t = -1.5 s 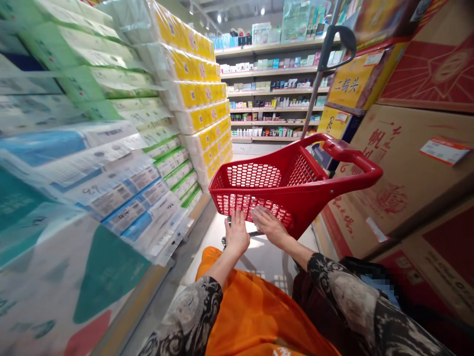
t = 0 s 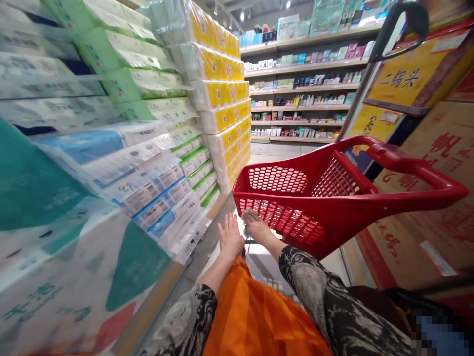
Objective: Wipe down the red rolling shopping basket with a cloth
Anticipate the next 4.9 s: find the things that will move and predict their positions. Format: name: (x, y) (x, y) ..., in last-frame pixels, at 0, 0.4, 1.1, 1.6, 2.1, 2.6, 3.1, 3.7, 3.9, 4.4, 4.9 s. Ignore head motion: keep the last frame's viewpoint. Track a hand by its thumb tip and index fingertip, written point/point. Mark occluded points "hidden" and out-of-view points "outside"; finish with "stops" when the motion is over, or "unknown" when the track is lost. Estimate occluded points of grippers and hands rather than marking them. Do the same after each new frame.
small white cloth: (248, 216) (290, 196) (305, 203) (317, 207) (319, 232) (313, 229) (306, 225) (314, 227) (303, 227) (331, 229) (321, 224)
left hand: (239, 236)/(235, 215) (253, 207)/(251, 191) (255, 229)/(253, 211) (271, 240)/(274, 217) (288, 240)/(290, 217) (281, 240)/(284, 217) (279, 238)/(279, 214) (278, 235)/(273, 210) (279, 236)/(274, 211) (274, 236)/(273, 211) (296, 233)/(291, 209)
right hand: (247, 225)/(240, 218) (290, 207)/(282, 194) unknown

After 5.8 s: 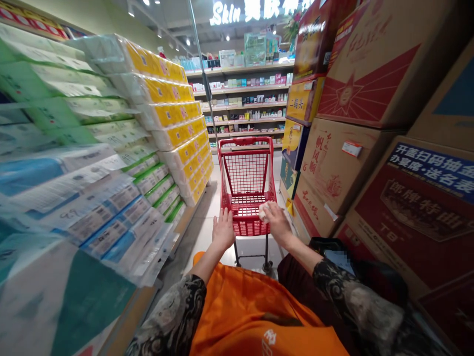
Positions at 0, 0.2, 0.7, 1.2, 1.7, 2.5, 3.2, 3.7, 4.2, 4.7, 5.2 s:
small white cloth: (264, 213) (245, 214) (243, 213) (246, 212) (247, 214) (254, 215) (291, 204) (283, 214) (268, 203) (264, 202) (250, 200)
left hand: (232, 230)/(231, 212) (233, 230)/(234, 211) (234, 229)/(234, 211) (234, 231)/(235, 212) (235, 231)/(236, 212) (233, 225)/(236, 214) (262, 224)/(264, 205) (250, 218)/(252, 198) (241, 211)/(243, 193) (246, 216)/(249, 197) (226, 213)/(228, 194)
right hand: (267, 217)/(262, 208) (247, 224)/(241, 217) (248, 225)/(241, 216) (249, 222)/(244, 214) (251, 219)/(246, 211) (257, 219)/(251, 211) (296, 207)/(286, 200) (290, 217)/(281, 209) (276, 205)/(270, 199) (271, 203)/(266, 196) (258, 203)/(252, 194)

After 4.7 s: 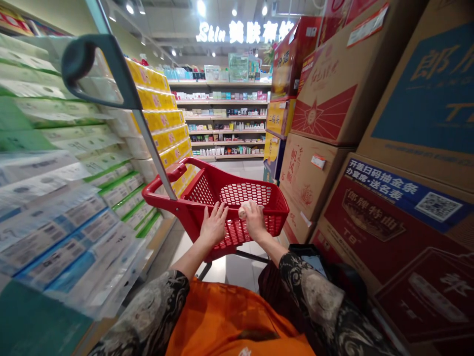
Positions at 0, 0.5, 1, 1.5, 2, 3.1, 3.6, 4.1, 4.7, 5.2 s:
small white cloth: (244, 212) (229, 210) (235, 209) (237, 211) (209, 209) (257, 210) (157, 170) (163, 184) (170, 197) (185, 226)
left hand: (224, 226)/(228, 207) (204, 224)/(207, 205) (198, 219)/(200, 201) (190, 211)/(195, 197) (190, 213)/(193, 198) (202, 224)/(204, 203) (172, 209)/(166, 188) (173, 224)/(166, 204) (171, 212)/(171, 196) (171, 248)/(171, 231)
right hand: (250, 213)/(245, 206) (237, 213)/(232, 203) (240, 212)/(235, 202) (241, 218)/(234, 209) (215, 214)/(208, 204) (261, 213)/(255, 205) (162, 177)/(148, 173) (166, 186)/(156, 182) (176, 199)/(166, 190) (185, 232)/(177, 229)

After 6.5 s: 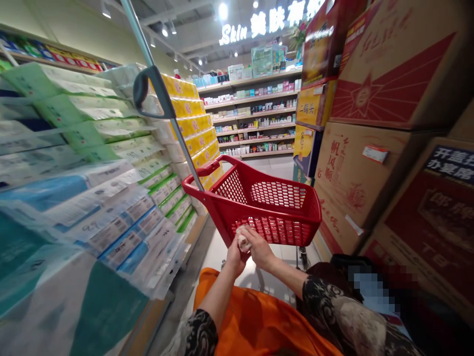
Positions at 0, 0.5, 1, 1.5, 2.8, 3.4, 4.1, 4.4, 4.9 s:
small white cloth: (244, 241) (257, 215) (262, 237) (295, 223) (275, 239) (263, 240) (235, 222) (231, 208) (205, 197)
left hand: (242, 234)/(247, 234) (246, 247)/(246, 233) (267, 241)/(266, 240) (279, 246)/(278, 231) (256, 253)/(254, 234) (238, 250)/(237, 229) (227, 243)/(223, 226) (221, 242)/(216, 222) (208, 241)/(203, 221)
right hand: (250, 247)/(241, 233) (258, 229)/(249, 221) (267, 241)/(257, 231) (298, 229)/(289, 220) (269, 245)/(263, 241) (258, 243)/(250, 240) (238, 231)/(230, 227) (231, 220)/(222, 216) (203, 210)/(197, 207)

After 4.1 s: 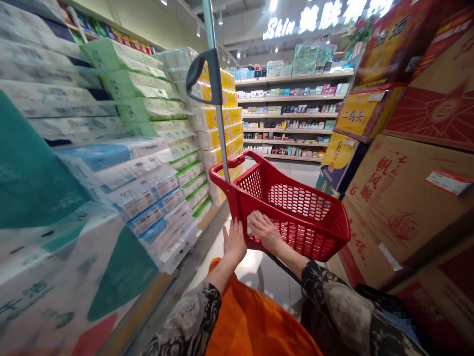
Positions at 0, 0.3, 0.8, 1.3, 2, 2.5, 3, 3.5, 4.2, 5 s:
small white cloth: (254, 221) (252, 205) (229, 189) (236, 197) (264, 206) (279, 230) (307, 234) (308, 220) (304, 218) (299, 215)
left hand: (241, 239)/(241, 221) (237, 236)/(235, 216) (225, 232)/(222, 212) (227, 233)/(225, 213) (247, 233)/(247, 213) (267, 245)/(270, 223) (277, 237)/(280, 215) (259, 218)/(259, 199) (270, 223)/(273, 204) (259, 219)/(261, 197)
right hand: (255, 230)/(247, 224) (250, 217)/(242, 211) (225, 201)/(220, 196) (236, 211)/(229, 204) (267, 220)/(258, 213) (283, 237)/(276, 229) (317, 243)/(307, 230) (303, 229)/(300, 219) (304, 222)/(299, 212) (299, 218)/(296, 209)

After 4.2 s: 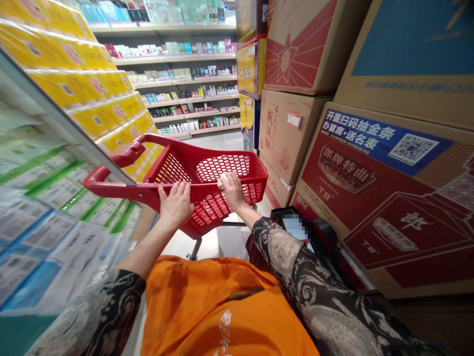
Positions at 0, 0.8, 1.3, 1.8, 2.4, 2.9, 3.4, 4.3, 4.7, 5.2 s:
red rolling shopping basket: (196, 186) (198, 189) (202, 185) (208, 190) (201, 197) (207, 191) (206, 185) (209, 175) (211, 170) (208, 175)
small white cloth: (222, 182) (218, 182) (172, 185) (182, 188) (58, 109) (104, 157) (162, 185) (190, 174) (190, 174) (233, 159)
left hand: (189, 200)/(187, 182) (172, 202)/(167, 180) (150, 199)/(146, 182) (135, 196)/(130, 184) (136, 201)/(121, 182) (116, 195)/(102, 173) (128, 192)/(120, 184) (173, 187)/(169, 174) (193, 184)/(187, 170) (195, 174)/(184, 159)
right hand: (223, 185)/(217, 179) (217, 184)/(213, 177) (175, 191)/(167, 181) (188, 189)/(176, 183) (66, 148)/(43, 146) (108, 175)/(82, 174) (172, 191)/(159, 180) (186, 187)/(179, 173) (191, 174)/(188, 170) (238, 159)/(227, 163)

